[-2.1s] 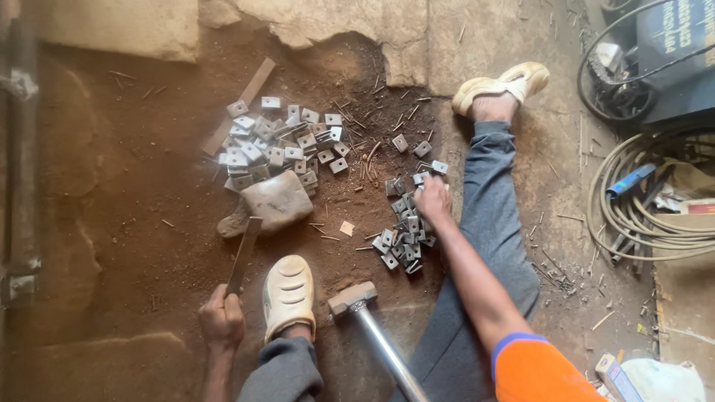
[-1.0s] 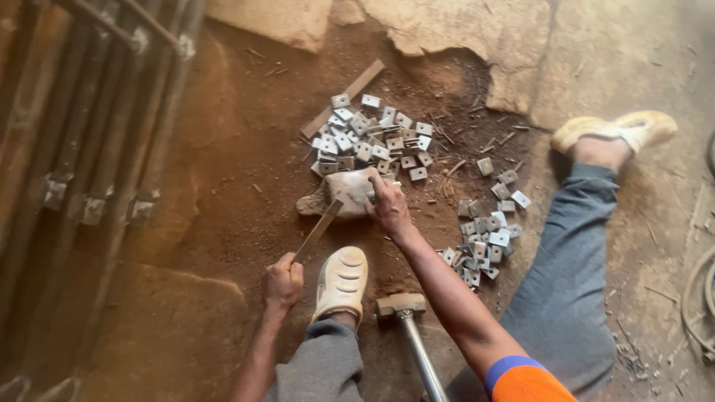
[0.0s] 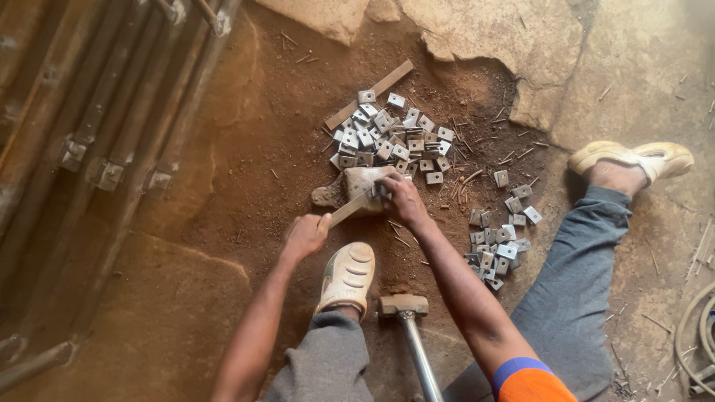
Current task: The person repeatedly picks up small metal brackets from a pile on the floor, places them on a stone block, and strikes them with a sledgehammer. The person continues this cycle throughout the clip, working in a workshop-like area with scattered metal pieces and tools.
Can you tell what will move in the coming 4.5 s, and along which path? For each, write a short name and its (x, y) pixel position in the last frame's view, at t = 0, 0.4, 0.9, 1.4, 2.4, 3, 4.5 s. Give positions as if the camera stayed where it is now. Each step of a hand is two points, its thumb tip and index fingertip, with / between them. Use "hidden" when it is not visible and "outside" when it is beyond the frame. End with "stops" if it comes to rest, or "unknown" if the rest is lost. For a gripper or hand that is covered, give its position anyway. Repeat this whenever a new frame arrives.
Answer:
sledgehammer with steel handle: (411, 333) (411, 333) (411, 333) (432, 275) (558, 150) (487, 145) (423, 194)
left hand: (327, 214)/(319, 238) (335, 206)/(320, 226) (337, 204)/(320, 217) (340, 208)/(326, 221) stops
right hand: (379, 192)/(375, 186) (378, 196)/(371, 188) (403, 310)/(425, 296) (426, 306)/(430, 292) (489, 177)/(507, 172) (451, 176)/(469, 164) (408, 206)/(420, 189)

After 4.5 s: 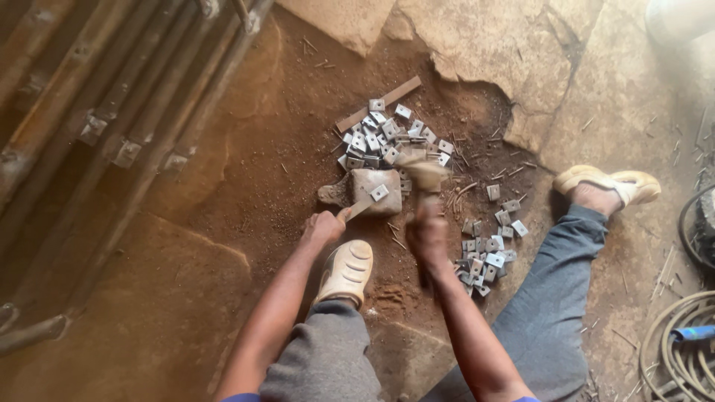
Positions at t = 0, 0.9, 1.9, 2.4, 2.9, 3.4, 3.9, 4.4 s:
sledgehammer with steel handle: (426, 201) (444, 180) (415, 252) (402, 330) (407, 333) (409, 335) stops
flat metal bar: (357, 208) (358, 208) (356, 208) (361, 202) (353, 225) (362, 231) (366, 209) (385, 174)
small metal bracket: (379, 193) (381, 192) (378, 193) (379, 181) (381, 184) (382, 185) (378, 184) (404, 155)
left hand: (348, 208)/(329, 221) (349, 209)/(332, 222) (348, 209)/(330, 223) (338, 234)/(336, 227) (331, 255)/(327, 257) (350, 253)/(353, 264) (356, 229)/(355, 245) (368, 194)/(363, 194)
right hand: (411, 212)/(423, 197) (425, 209)/(441, 194) (407, 279)/(417, 260) (409, 338)/(421, 321) (413, 335)/(421, 323) stops

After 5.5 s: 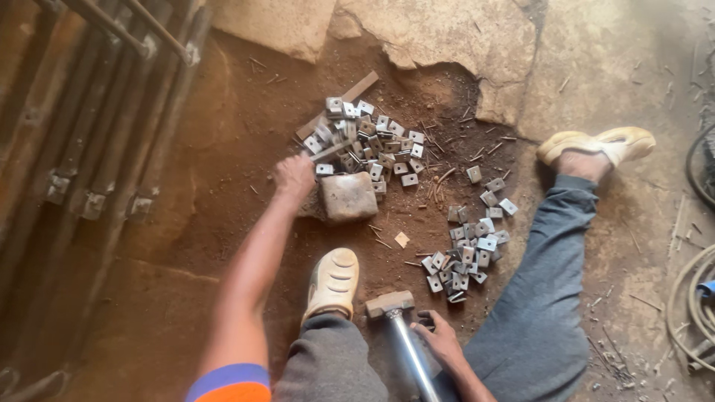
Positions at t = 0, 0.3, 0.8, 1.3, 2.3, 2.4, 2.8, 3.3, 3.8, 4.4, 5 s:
sledgehammer with steel handle: (400, 331) (398, 329) (400, 325) (400, 325) (400, 325) (400, 325) (400, 325) (400, 325) (398, 323) (588, 214) (433, 135)
flat metal bar: (328, 152) (294, 137) (307, 206) (309, 224) (304, 220) (310, 218) (327, 207) (328, 203) (331, 202) (333, 200) (334, 194)
small metal bracket: (508, 207) (508, 207) (508, 207) (505, 217) (353, 191) (352, 191) (353, 191) (351, 190) (354, 188) (354, 185) (355, 177)
left hand: (304, 165)/(299, 172) (275, 154)/(269, 159) (286, 231)/(284, 241) (288, 246)/(286, 251) (285, 242)/(283, 255) (292, 235)/(289, 252) (308, 214)/(300, 233) (314, 209)/(297, 223) (317, 207)/(300, 220) (318, 205)/(301, 218) (322, 200)/(308, 214)
right hand: (413, 327)/(419, 316) (413, 322)/(419, 313) (505, 215)/(517, 205) (505, 211)/(518, 205) (362, 192)/(362, 181) (360, 197)/(357, 184) (356, 194)/(350, 187) (357, 193)/(351, 182) (396, 333)/(391, 335) (468, 200)/(486, 191) (411, 178)/(422, 170)

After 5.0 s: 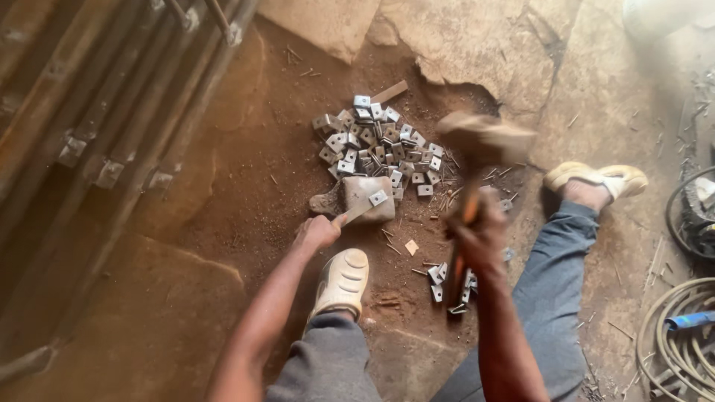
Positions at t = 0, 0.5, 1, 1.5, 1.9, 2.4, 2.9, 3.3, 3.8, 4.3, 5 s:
sledgehammer with steel handle: (476, 173) (417, 218) (415, 217) (412, 221) (448, 210) (404, 215) (406, 217) (475, 186) (441, 194) (437, 208) (406, 330)
flat metal bar: (355, 212) (356, 227) (353, 219) (349, 215) (352, 215) (349, 218) (352, 213) (353, 217) (353, 213) (353, 219) (355, 220)
small metal bracket: (378, 198) (378, 213) (377, 205) (372, 202) (376, 204) (374, 207) (375, 203) (376, 206) (377, 202) (377, 208) (380, 202)
left hand: (344, 217)/(326, 228) (342, 221)/(323, 233) (342, 220)/(323, 233) (342, 218)/(321, 228) (341, 220)/(320, 229) (341, 214)/(317, 219) (340, 215)/(318, 222) (342, 219)/(321, 225) (343, 218)/(322, 225) (342, 215)/(321, 225) (343, 232)/(334, 240)
right hand: (449, 211)/(460, 204) (410, 245)/(416, 226) (407, 222)/(413, 210) (403, 246)/(410, 227) (429, 242)/(440, 223) (402, 234)/(408, 211) (401, 229)/(406, 217) (433, 216)/(452, 211) (426, 236)/(440, 219) (421, 237)/(437, 216) (398, 358)/(401, 341)

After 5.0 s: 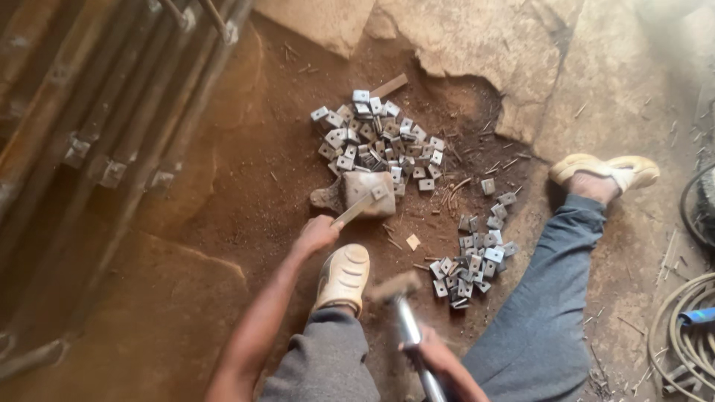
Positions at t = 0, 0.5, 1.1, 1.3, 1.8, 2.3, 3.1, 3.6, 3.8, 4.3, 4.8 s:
sledgehammer with steel handle: (406, 318) (403, 330) (401, 337) (401, 337) (401, 337) (401, 337) (401, 337) (401, 337) (401, 337) (414, 301) (520, 206)
flat metal bar: (354, 210) (356, 199) (317, 208) (316, 220) (326, 222) (331, 225) (345, 214) stops
small metal bracket: (379, 192) (379, 173) hidden hidden hidden hidden hidden hidden hidden hidden hidden
small metal bracket: hidden hidden hidden (472, 261) (452, 275) (390, 215) (371, 202) stops
left hand: (342, 222)/(333, 230) (335, 224)/(332, 223) (309, 243)/(320, 238) (299, 253)/(310, 251) (302, 256)/(312, 251) (306, 254)/(313, 252) (326, 216)/(314, 234) (331, 213)/(312, 223) stops
right hand: (397, 346)/(400, 329) (398, 345)/(414, 326) (444, 274)/(452, 257) (446, 277)/(444, 263) (438, 282)/(448, 270) (391, 220)/(396, 206) (374, 201)/(370, 195) (372, 206)/(368, 189) (401, 270)/(412, 267) (405, 327)/(408, 314) (417, 212)/(427, 201)

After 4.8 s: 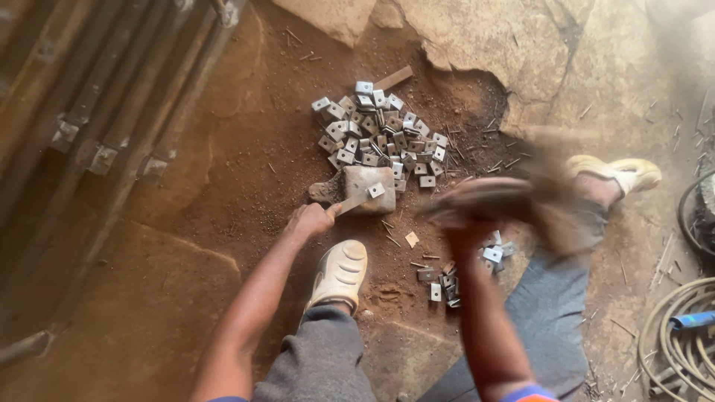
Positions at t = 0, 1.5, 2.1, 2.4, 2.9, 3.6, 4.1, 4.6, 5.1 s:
sledgehammer with steel handle: (531, 207) (404, 201) (408, 207) (464, 174) (421, 228) (475, 196) (406, 299) (400, 317) (400, 318)
flat metal bar: (352, 202) (352, 204) (354, 201) (357, 202) (356, 206) (356, 204) (356, 199) (363, 185) (348, 190)
small metal bracket: (375, 190) hidden (376, 190) (379, 189) (381, 194) (384, 192) (375, 181) (389, 154) hidden
left hand: (339, 206)/(319, 215) (343, 203)/(324, 214) (344, 204)/(324, 215) (344, 203)/(324, 215) (342, 208)/(329, 218) (341, 213)/(330, 216) (350, 214)/(344, 226) (348, 209)/(342, 217) (343, 210)/(330, 212)
right hand: (424, 208)/(434, 197) (402, 223)/(409, 203) (403, 224)/(412, 210) (436, 205)/(452, 196) (411, 249)/(426, 225) (430, 208)/(435, 215) (399, 320)/(404, 297) (393, 337)/(405, 321) (394, 331)/(405, 317)

